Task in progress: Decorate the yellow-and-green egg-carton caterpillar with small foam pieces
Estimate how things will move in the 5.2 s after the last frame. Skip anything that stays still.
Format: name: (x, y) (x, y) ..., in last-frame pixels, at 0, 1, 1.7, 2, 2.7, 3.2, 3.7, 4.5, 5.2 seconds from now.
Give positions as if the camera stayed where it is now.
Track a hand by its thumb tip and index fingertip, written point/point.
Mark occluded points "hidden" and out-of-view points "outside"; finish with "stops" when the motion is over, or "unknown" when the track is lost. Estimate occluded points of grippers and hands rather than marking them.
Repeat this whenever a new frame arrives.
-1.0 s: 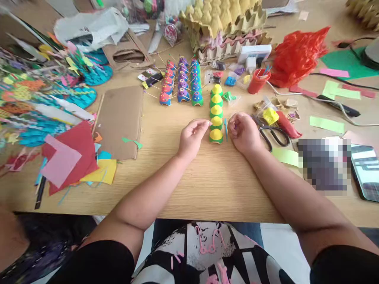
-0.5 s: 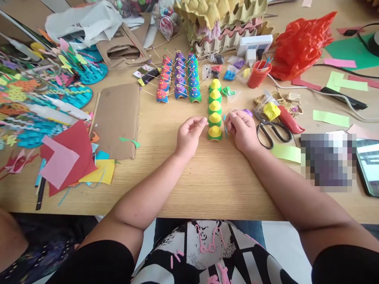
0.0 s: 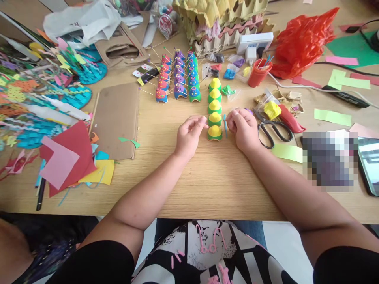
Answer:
left hand: (206, 116)/(206, 126) (211, 121)/(212, 132) (196, 114)/(209, 125) (198, 114)/(209, 125) (217, 127)/(215, 125) (215, 126)/(214, 126) (217, 128)/(216, 125) (217, 129)/(216, 119) (214, 127)/(215, 126)
right hand: (233, 107)/(228, 122) (206, 135)/(205, 130) (218, 118)/(220, 127) (224, 114)/(225, 123) (215, 126)/(217, 131) (216, 125)/(217, 132) (217, 123)/(216, 131) (218, 122)/(215, 130) (216, 127)/(216, 133)

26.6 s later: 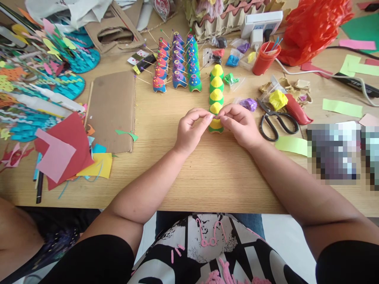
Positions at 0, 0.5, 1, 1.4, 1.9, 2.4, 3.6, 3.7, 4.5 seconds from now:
small purple foam clay piece: (217, 117) (221, 114) (225, 109) (225, 109) (222, 112) (216, 118) stops
left hand: (213, 115)/(213, 118) (214, 116)/(213, 119) (215, 118)/(214, 119) (216, 122)/(212, 118) (216, 122)/(212, 118) (214, 118)/(213, 117) (215, 121)/(222, 114) (215, 121)/(221, 117) (216, 119)/(216, 118)
right hand: (218, 117)/(219, 118) (223, 111)/(223, 114) (231, 100)/(227, 108) (230, 101)/(226, 109) (226, 101)/(224, 111) (215, 112)/(219, 120) (216, 122)/(218, 120) (216, 124)/(217, 120) (217, 120)/(216, 121)

